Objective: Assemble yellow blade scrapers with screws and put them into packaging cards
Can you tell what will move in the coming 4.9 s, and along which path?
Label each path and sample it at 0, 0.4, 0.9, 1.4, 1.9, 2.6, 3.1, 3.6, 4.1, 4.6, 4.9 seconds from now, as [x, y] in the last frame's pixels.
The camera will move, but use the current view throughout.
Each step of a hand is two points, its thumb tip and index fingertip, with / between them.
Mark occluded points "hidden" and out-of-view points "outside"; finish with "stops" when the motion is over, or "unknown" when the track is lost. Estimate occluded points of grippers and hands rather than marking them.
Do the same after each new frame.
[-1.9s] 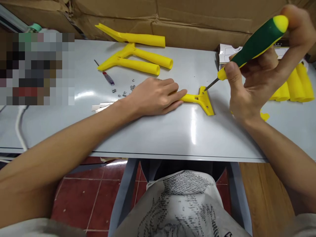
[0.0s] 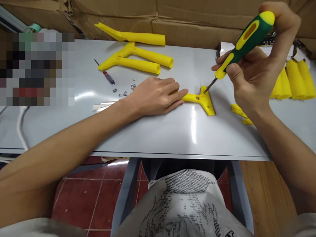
green and yellow screwdriver: [239, 49] [243, 50] [248, 52] [246, 51] [231, 76] [219, 103] stops
yellow scraper with blade: [191, 98] [194, 100] [193, 98] [194, 100] [194, 101] [191, 73] [181, 57] [176, 56] [152, 41] [148, 41] [143, 36]
black and white packaging card: hidden hidden hidden hidden [239, 52] [239, 52] [239, 52] [235, 58] [223, 68] [226, 67] [224, 66]
left hand: [183, 102]/[185, 94] [187, 104]/[187, 96] [183, 104]/[186, 95] [185, 104]/[187, 98] [185, 105]/[187, 97] [180, 82]/[180, 74] [178, 58]/[183, 72] [174, 55]/[184, 57] [171, 38]/[163, 46] [167, 36]/[160, 35] [166, 44]/[156, 36]
right hand: [227, 75]/[263, 13] [225, 72]/[267, 22] [250, 66]/[281, 8] [248, 64]/[275, 6] [220, 75]/[228, 55] [212, 75]/[214, 86] [208, 79]/[204, 85] [224, 75]/[229, 53] [233, 51]/[244, 52] [237, 48]/[240, 56] [235, 48]/[240, 58]

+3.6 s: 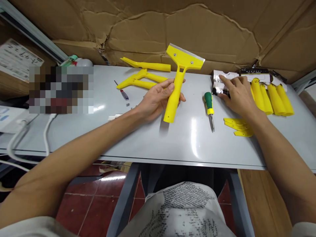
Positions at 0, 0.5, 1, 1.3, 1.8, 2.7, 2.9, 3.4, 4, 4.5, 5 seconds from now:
yellow scraper with blade: [178, 82] [162, 74] [160, 74] [157, 72] [156, 71] [165, 79] [167, 81] [170, 87] [175, 82] [168, 81] [169, 79]
black and white packaging card: [225, 82] [213, 92] [215, 90] [214, 89] [210, 91] [202, 95] [198, 97] [192, 105] [199, 96] [198, 88] [198, 92]
left hand: [177, 83]/[184, 82] [176, 74]/[169, 76] [173, 73]/[168, 69] [172, 78]/[165, 70] [172, 80]/[164, 71] [182, 90]/[172, 81] [184, 94]/[174, 83] [184, 100]/[179, 91] [185, 105]/[194, 100] [189, 102]/[187, 88] [189, 106]/[186, 85]
right hand: [218, 94]/[220, 78] [218, 82]/[227, 80] [221, 80]/[226, 82] [219, 80]/[226, 83] [215, 83]/[221, 86] [202, 95]/[205, 92] [198, 101]/[203, 93] [192, 108]/[196, 99] [197, 99]/[209, 94] [196, 103]/[198, 94] [192, 109]/[197, 100]

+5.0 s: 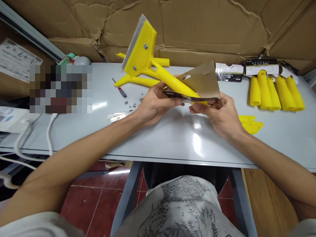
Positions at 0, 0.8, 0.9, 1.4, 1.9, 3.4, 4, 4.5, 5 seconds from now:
yellow scraper with blade: [164, 75] [154, 77] [160, 73] [174, 71] [167, 79] [285, 87] [281, 93] stops
black and white packaging card: [195, 89] [191, 91] [191, 93] [188, 97] [152, 50] [280, 65] [281, 69] stops
yellow scraper handle: [146, 61] [146, 61] [146, 61] [146, 61] [146, 61] [146, 61] [146, 61] [146, 61] [133, 56]
left hand: [186, 104]/[183, 82] [190, 110]/[186, 99] [191, 108]/[186, 98] [192, 110]/[185, 95] [159, 62]/[149, 65] [172, 89]/[170, 86] [143, 70]/[140, 65] [132, 66]/[132, 58] [126, 55]/[125, 49]
right hand: [190, 108]/[195, 97] [189, 114]/[196, 102] [187, 114]/[192, 104] [180, 123]/[188, 98] [183, 116]/[186, 97] [281, 70]/[287, 62] [285, 65]/[296, 50] [242, 72]/[240, 71] [246, 71]/[239, 72]

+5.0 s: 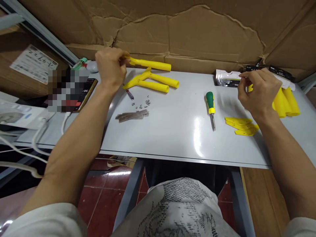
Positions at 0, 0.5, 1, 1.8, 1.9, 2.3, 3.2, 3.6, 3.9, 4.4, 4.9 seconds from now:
yellow scraper handle: [144, 63] [169, 67] [189, 100] [195, 104] stops
flat metal blade: [133, 116] [133, 116] [133, 116] [133, 116] [133, 116] [137, 117] [194, 103] [196, 104] [198, 106] [199, 107] [208, 95]
left hand: [134, 60]/[133, 55] [162, 73]/[165, 73] [188, 116]/[199, 120] [165, 83]/[161, 84] [157, 93]/[151, 92] [149, 118]/[137, 112] [191, 105]/[183, 103] [191, 109]/[185, 109] [186, 112]/[189, 114] [187, 113]/[189, 116] [179, 107]/[194, 105]
right hand: [244, 77]/[237, 78] [236, 82]/[229, 83] [211, 98]/[208, 98] [210, 100]/[205, 100] [210, 101]/[204, 100] [210, 101]/[204, 99] [199, 100]/[203, 100] [196, 103]/[201, 104] [197, 105]/[199, 105] [194, 114]/[193, 108] [211, 96]/[209, 95]

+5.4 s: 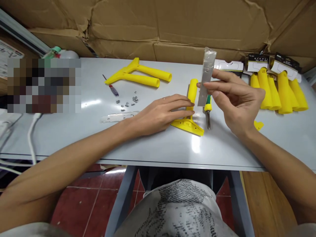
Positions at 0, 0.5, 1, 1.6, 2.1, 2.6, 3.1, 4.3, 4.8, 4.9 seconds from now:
yellow scraper handle: [190, 106] [187, 110] [186, 111] [184, 115] [184, 116] [183, 116] [183, 115] [170, 93] [172, 97] [171, 99]
flat metal blade: [206, 77] [209, 77] [217, 68] [210, 72] [203, 88] [202, 95] [205, 100] [212, 83] [202, 95] [200, 94]
left hand: [177, 113]/[195, 115] [177, 114]/[191, 121] [184, 123]/[189, 123] [187, 125]/[190, 125] [186, 123]/[190, 124] [184, 124]/[192, 126] [185, 123]/[191, 124] [172, 98]/[188, 87] [173, 105]/[188, 93] [171, 105]/[187, 93]
right hand: [212, 90]/[205, 87] [214, 89]/[206, 84] [213, 88]/[225, 54] [208, 95]/[231, 53] [205, 98]/[214, 63] [202, 101]/[209, 74] [202, 99]/[210, 77] [209, 94]/[210, 91] [194, 101]/[202, 88] [193, 101]/[202, 91]

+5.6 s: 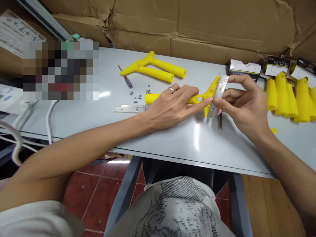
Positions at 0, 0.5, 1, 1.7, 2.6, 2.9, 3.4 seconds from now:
green and yellow screwdriver: [220, 112] [220, 112] [222, 106] [234, 89] stops
yellow scraper handle: [184, 99] [183, 101] [182, 105] [183, 105] [181, 105] [180, 105] [181, 101]
flat metal blade: [218, 96] [213, 101] [209, 112] [207, 114] [206, 112] [206, 113] [210, 105]
yellow plastic clamp plate: hidden hidden hidden [254, 124] [244, 87] [235, 91] [220, 104]
left hand: [186, 104]/[212, 100] [187, 104]/[210, 99] [188, 111]/[204, 110] [189, 111]/[204, 112] [190, 111]/[202, 109] [188, 110]/[204, 109] [187, 107]/[212, 105]
right hand: [207, 100]/[220, 84] [207, 99]/[219, 75] [220, 103]/[215, 93] [239, 95]/[245, 97] [237, 92]/[230, 80] [224, 97]/[227, 86] [216, 108]/[221, 82]

